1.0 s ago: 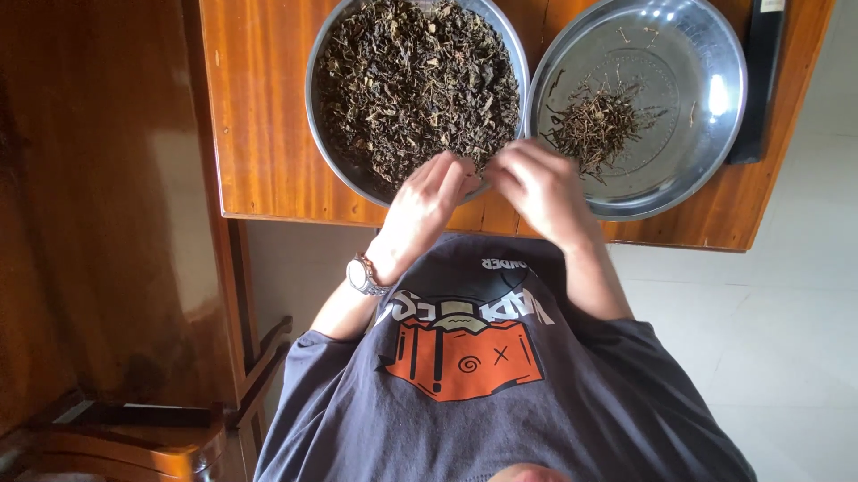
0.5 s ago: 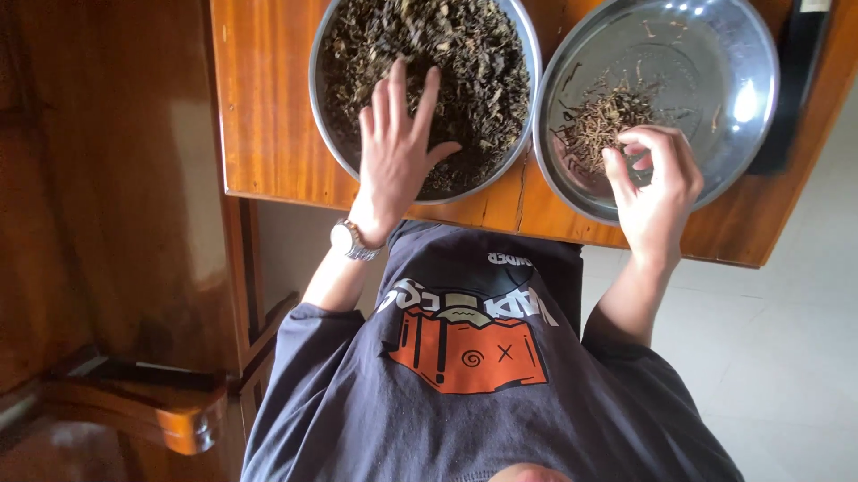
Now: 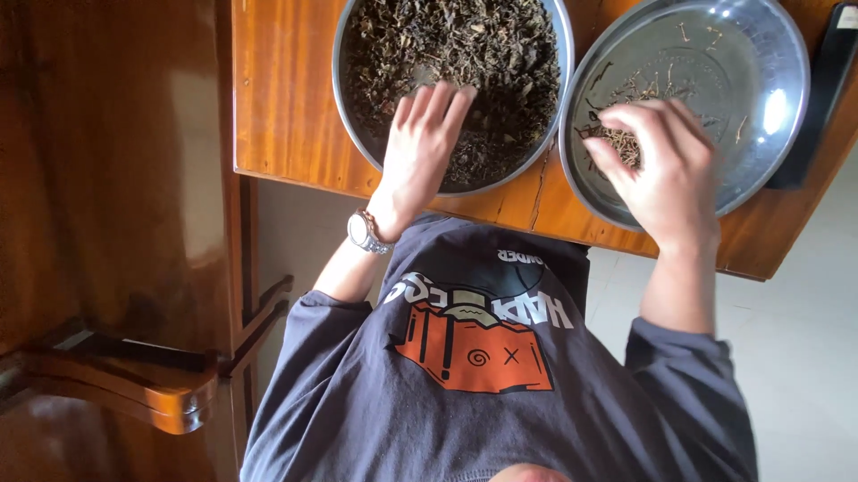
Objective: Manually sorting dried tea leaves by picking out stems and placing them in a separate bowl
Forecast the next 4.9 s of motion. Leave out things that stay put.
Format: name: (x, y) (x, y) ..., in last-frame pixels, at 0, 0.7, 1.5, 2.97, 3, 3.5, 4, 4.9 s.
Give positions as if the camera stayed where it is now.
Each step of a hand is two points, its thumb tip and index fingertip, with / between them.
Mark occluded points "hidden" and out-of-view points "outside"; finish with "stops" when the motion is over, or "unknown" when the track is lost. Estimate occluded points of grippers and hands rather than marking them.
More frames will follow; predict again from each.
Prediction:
left hand: (428, 122)/(464, 88) (445, 140)/(461, 132) (447, 130)/(437, 117) (433, 129)/(448, 119) (437, 131)/(447, 122) (448, 139)/(435, 122) (445, 134)/(436, 116) (446, 133)/(437, 121)
right hand: (588, 134)/(608, 117) (439, 51)/(447, 33) (562, 80)/(567, 78) (487, 59)/(489, 1) (481, 62)/outside (469, 43)/(461, 19) outside (440, 49)/(438, 41)

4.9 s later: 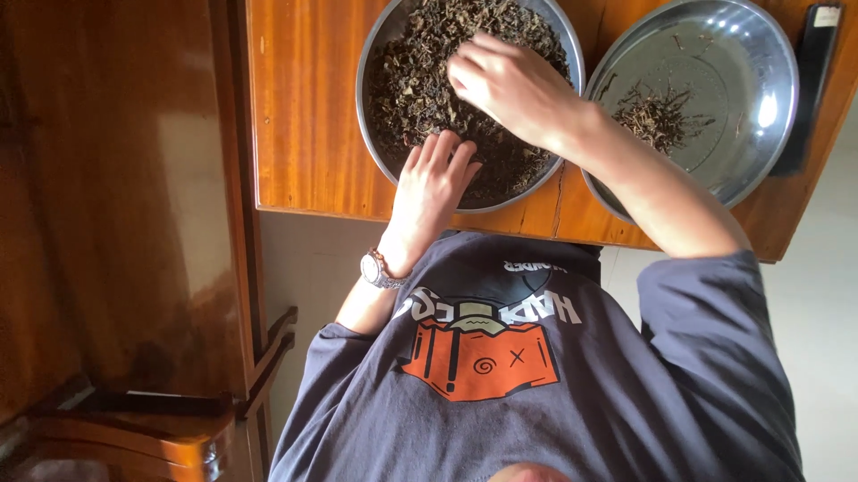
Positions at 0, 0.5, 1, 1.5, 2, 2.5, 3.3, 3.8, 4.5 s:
pinch of brown tea stems: hidden hidden hidden hidden hidden hidden (558, 112) (676, 156) hidden
left hand: (474, 160)/(467, 150) (471, 159)/(465, 151) (470, 159)/(467, 154) (459, 154)/(468, 154) (467, 153)/(467, 153) (467, 152)/(464, 154) (471, 120)/(409, 60) (462, 64)/(442, 28) (464, 39)/(461, 34)
right hand: (465, 84)/(462, 77) (448, 50)/(448, 32) (417, 43)/(420, 37) (475, 95)/(468, 87) (424, 35)/(433, 34) (441, 50)/(430, 32) (572, 111)/(568, 108) (678, 160)/(688, 151) unknown

